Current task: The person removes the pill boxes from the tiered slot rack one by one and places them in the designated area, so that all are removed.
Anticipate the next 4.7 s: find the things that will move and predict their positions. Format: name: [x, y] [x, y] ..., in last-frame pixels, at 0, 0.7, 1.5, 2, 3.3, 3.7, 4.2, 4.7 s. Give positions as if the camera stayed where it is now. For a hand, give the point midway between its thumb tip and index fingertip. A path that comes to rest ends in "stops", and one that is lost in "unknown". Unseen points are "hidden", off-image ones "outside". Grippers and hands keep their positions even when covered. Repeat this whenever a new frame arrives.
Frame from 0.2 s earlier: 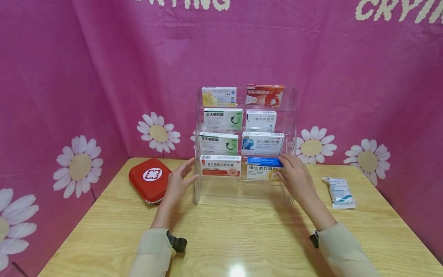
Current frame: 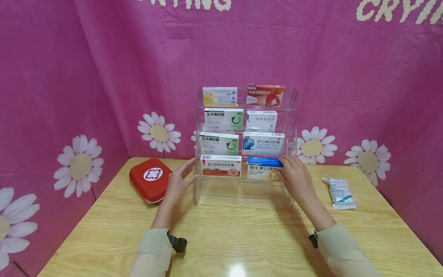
blue, white and orange vitamin D box: [265, 168] [266, 168] [268, 161] [270, 153] [218, 196] [207, 209] [198, 216] [196, 217]
right hand: [278, 164] [279, 163] [282, 157] [285, 154] [234, 191] [222, 200] [214, 205] [211, 206]

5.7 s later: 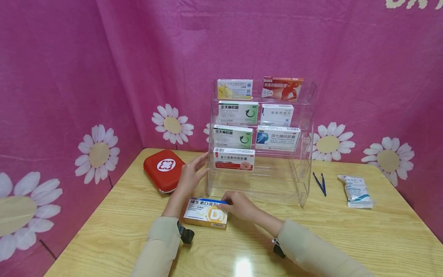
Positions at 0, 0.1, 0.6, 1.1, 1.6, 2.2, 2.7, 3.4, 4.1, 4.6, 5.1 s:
white and red medicine box: [234, 159] [234, 159] [234, 159] [234, 159] [234, 159] [233, 160] [235, 160] [240, 155] [249, 174] [254, 197] [256, 213]
right hand: [223, 203] [223, 203] [228, 190] [242, 173] [254, 157] [250, 156] [252, 156] [259, 155] [271, 174] [275, 191] [275, 201]

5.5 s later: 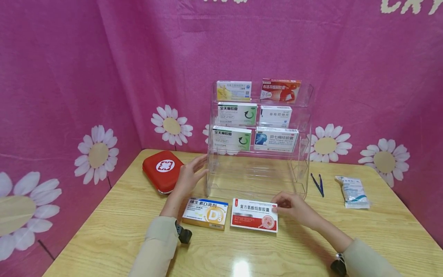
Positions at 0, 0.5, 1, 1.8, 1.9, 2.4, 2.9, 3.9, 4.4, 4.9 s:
white medicine box with blue head picture: [276, 140] [276, 140] [276, 140] [276, 140] [276, 140] [275, 140] [275, 140] [279, 132] [278, 134] [251, 168]
right hand: [272, 205] [270, 207] [268, 207] [282, 169] [285, 161] [292, 134] [290, 136] [297, 131] [298, 138] [272, 169]

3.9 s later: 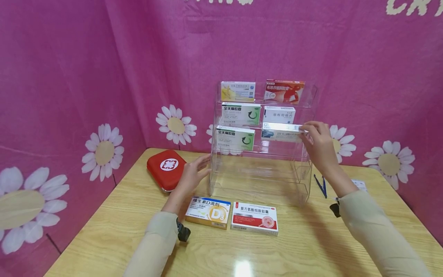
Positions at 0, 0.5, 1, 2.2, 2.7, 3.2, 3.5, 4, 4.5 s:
white medicine box with blue head picture: [282, 132] [281, 135] [254, 168] [209, 219] [202, 233] [198, 239] [195, 243] stops
right hand: [300, 132] [301, 138] [275, 169] [230, 210] [223, 222] [221, 228] [218, 231] [220, 234] [222, 221]

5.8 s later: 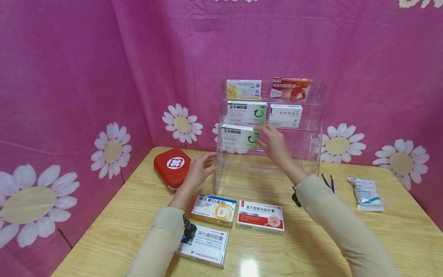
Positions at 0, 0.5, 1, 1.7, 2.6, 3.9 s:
white and green medicine box: [240, 137] [246, 135] [259, 129] [261, 170] [261, 237] [259, 253]
right hand: [256, 134] [262, 133] [277, 132] [282, 171] [280, 229] [275, 241]

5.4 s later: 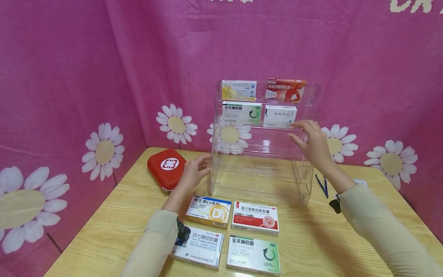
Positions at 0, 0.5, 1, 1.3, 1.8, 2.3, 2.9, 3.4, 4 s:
small white medicine box: [280, 116] [280, 116] [280, 117] [280, 116] [285, 107] [298, 125] [307, 177] [306, 212] [304, 222]
right hand: [290, 131] [288, 113] [285, 114] [286, 114] [294, 107] [310, 125] [317, 176] [314, 205] [311, 213]

